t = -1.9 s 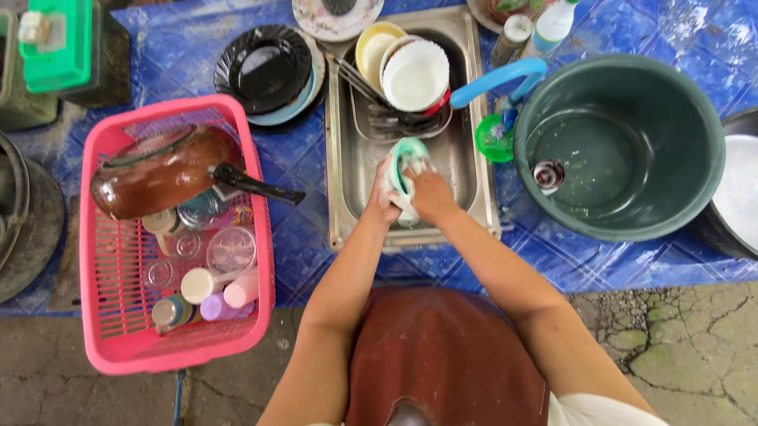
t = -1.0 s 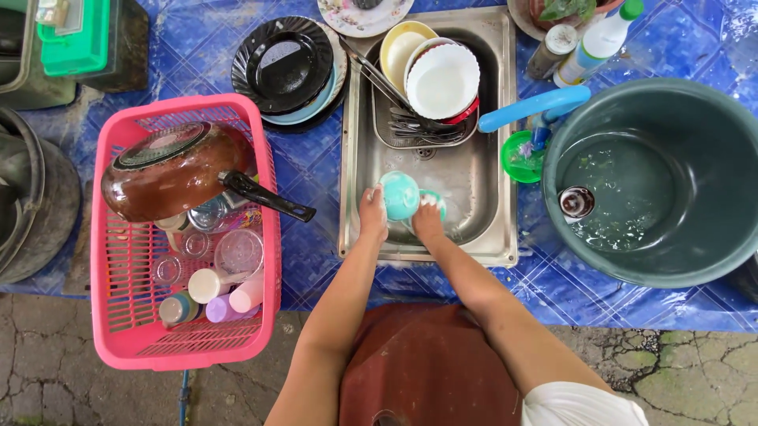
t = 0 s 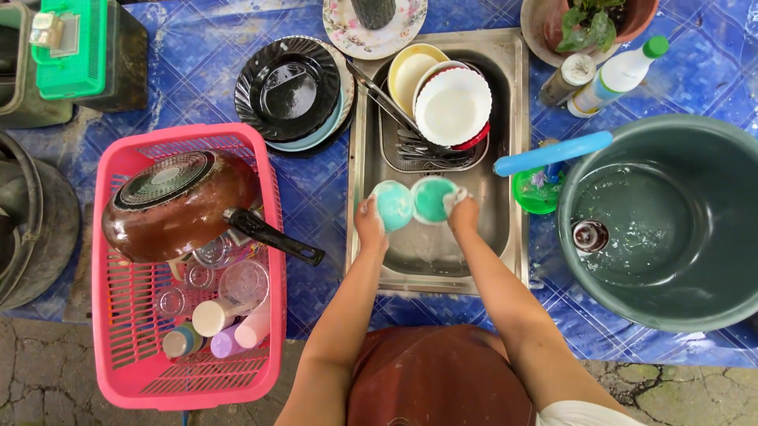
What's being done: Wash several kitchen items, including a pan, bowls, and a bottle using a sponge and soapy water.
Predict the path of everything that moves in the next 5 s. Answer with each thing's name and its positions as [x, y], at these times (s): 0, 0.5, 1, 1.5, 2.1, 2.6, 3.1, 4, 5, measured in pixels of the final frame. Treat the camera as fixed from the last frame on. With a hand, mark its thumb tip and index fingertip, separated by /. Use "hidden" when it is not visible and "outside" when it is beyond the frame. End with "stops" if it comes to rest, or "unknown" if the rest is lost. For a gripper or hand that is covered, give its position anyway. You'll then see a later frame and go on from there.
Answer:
small teal plastic bowl: [392, 205] [410, 202] [479, 193] [485, 171] [472, 163] [476, 178] [494, 186] [481, 161] [468, 168]
green soapy sponge: [435, 200] [445, 115] [455, 113] stops
small pale sponge dish: [434, 201] [445, 117] [454, 115] stops
left hand: [371, 197]/[378, 199] [392, 189]/[396, 193] [480, 178]/[471, 178] [486, 173]/[490, 172] [462, 178]/[472, 167] [458, 148]/[463, 149] [504, 166]/[504, 164] [476, 172]/[481, 169] [456, 162]/[450, 154]
right hand: [449, 196]/[454, 192] [471, 113]/[465, 120] [517, 193]/[559, 176] [487, 167]/[500, 145] [481, 160]/[481, 147] [508, 160]/[496, 169] [520, 169]/[503, 165] [481, 156]/[493, 141] [492, 171]/[492, 159]

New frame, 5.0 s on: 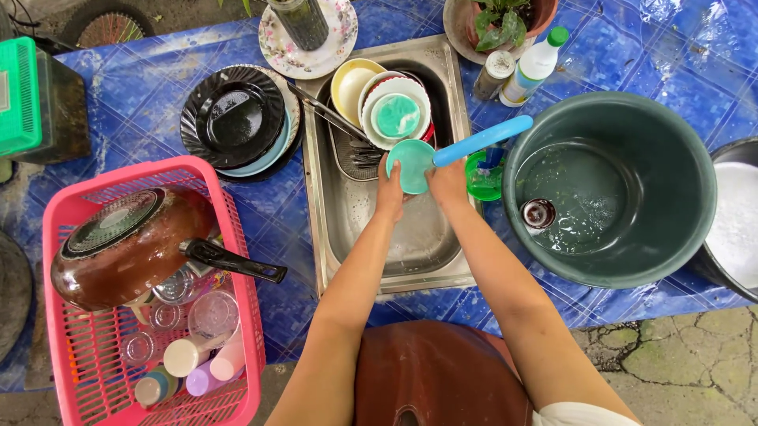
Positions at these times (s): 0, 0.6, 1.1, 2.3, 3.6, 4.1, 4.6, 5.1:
small teal plastic bowl: [411, 166] [421, 170] [413, 174] [416, 195] [422, 163] [410, 167] [409, 177] [408, 186]
left hand: [397, 162]/[394, 155] [393, 166]/[400, 161] [386, 167]/[397, 164] [397, 171]/[416, 172] [439, 176]/[439, 158] [385, 153]/[409, 160] [383, 161]/[403, 163] [392, 158]/[413, 164]
right hand: [433, 165]/[431, 154] [404, 176]/[403, 168] [401, 183]/[394, 166] [402, 221]/[404, 210] [453, 155]/[443, 155] [416, 174]/[425, 182] [398, 208]/[405, 191] [410, 181]/[415, 188]

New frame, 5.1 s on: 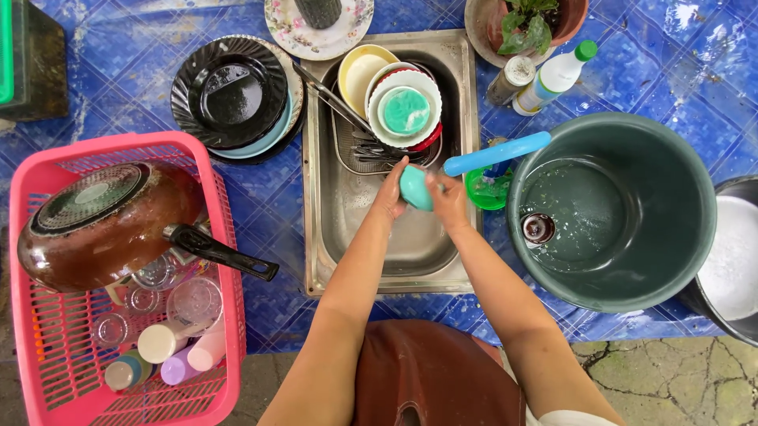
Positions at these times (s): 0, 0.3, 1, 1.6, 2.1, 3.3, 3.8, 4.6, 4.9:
small teal plastic bowl: [417, 187] [426, 175] [426, 176] [437, 173] [402, 181] [384, 218] [191, 299] [202, 294] [180, 303]
left hand: [403, 156]/[424, 164] [419, 162]/[420, 175] [401, 156]/[412, 167] [447, 186]/[453, 168] [398, 168]/[383, 159] [387, 247]/[348, 214] [177, 341]/[123, 333] [166, 314]/[150, 311] [178, 329]/[166, 333]
right hand: [420, 183]/[424, 189] [436, 152]/[434, 155] [449, 154]/[429, 157] [464, 169]/[440, 159] [419, 170]/[419, 167] [402, 202]/[396, 202] [194, 344]/[156, 299] [172, 321]/[165, 313] [194, 321]/[195, 316]

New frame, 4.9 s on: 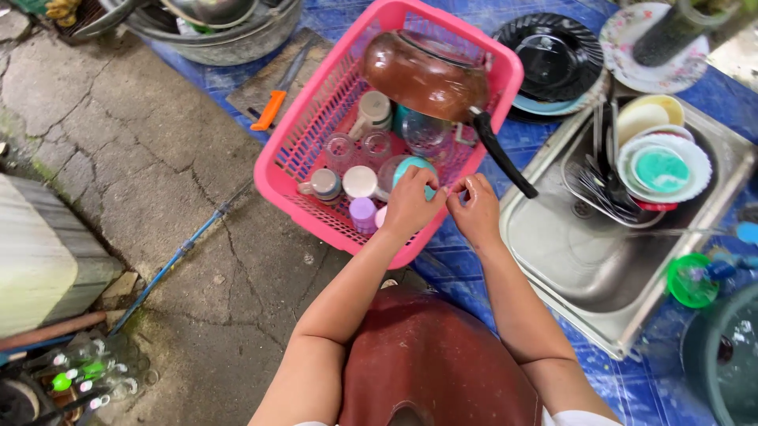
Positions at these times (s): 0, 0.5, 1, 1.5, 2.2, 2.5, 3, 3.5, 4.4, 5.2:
small brown glass jar: [725, 350] [725, 350] [702, 337] outside [646, 247] [655, 235] [647, 236] [644, 237] [672, 240] [667, 241]
left hand: [443, 190]/[431, 186] [650, 271]/[636, 262] [709, 340]/[721, 336] [690, 262]/[692, 257] [667, 231]/[659, 238] [652, 212]/[656, 223] [632, 213]/[638, 225] [633, 213]/[640, 227] [682, 250]/[688, 232] [662, 256]/[669, 246]
right hand: [451, 194]/[456, 191] [679, 285]/[687, 287] [685, 343]/[696, 338] outside [679, 235]/[659, 235] [685, 226]/[686, 223] [684, 228]/[682, 221] [687, 228]/[666, 222] [702, 221]/[677, 223] [695, 231]/[675, 223]

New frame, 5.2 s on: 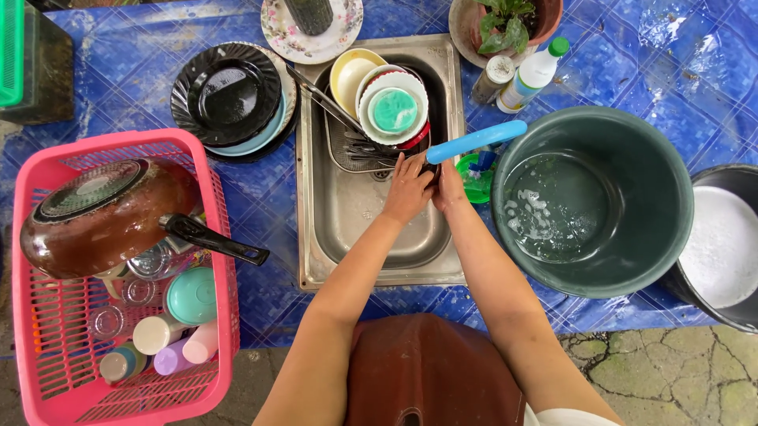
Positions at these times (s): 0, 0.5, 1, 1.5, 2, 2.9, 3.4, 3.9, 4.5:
small brown glass jar: [431, 173] [431, 175] [428, 175] [428, 174] [431, 174] [418, 171] [411, 173] stops
left hand: [432, 190]/[430, 179] [433, 189]/[434, 173] [430, 189]/[429, 176] [429, 192]/[427, 179] [431, 190]/[429, 179] [415, 156]/[419, 155] [400, 143]/[411, 152] [397, 148]/[415, 153] [406, 151]/[415, 158]
right hand: [442, 150]/[428, 151] [445, 149]/[427, 150] [436, 147]/[419, 152] [438, 149]/[419, 150] [440, 148]/[421, 149] [426, 153]/[414, 154] [408, 171]/[409, 160] [399, 178]/[406, 160] [408, 172]/[415, 169]

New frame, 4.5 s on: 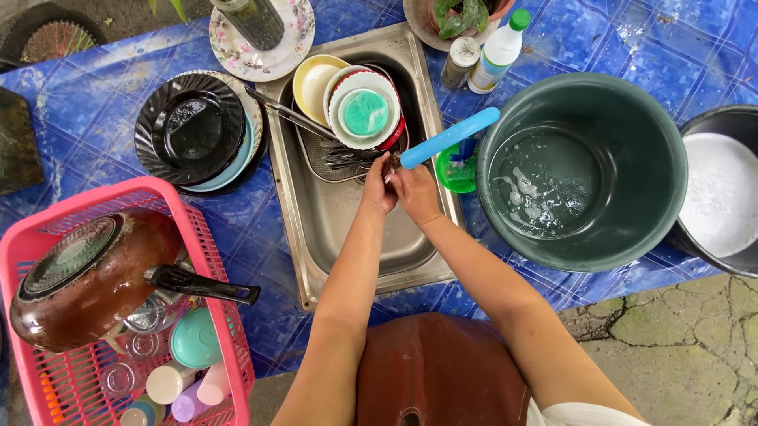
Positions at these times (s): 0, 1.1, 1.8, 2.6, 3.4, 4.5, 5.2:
small brown glass jar: [392, 170] hidden hidden [394, 171] [416, 178] [391, 161] [399, 171]
left hand: [385, 152]/[396, 157] [374, 153]/[386, 157] [404, 155]/[400, 147] [382, 152]/[397, 155] [403, 159]/[413, 165] [405, 162]/[386, 146] [380, 156]/[411, 157]
right hand: [391, 175]/[397, 171] [373, 170]/[374, 147] [410, 159]/[406, 160] [389, 189]/[396, 170] [435, 150]/[424, 157] [411, 159]/[399, 155] [452, 153]/[482, 145]

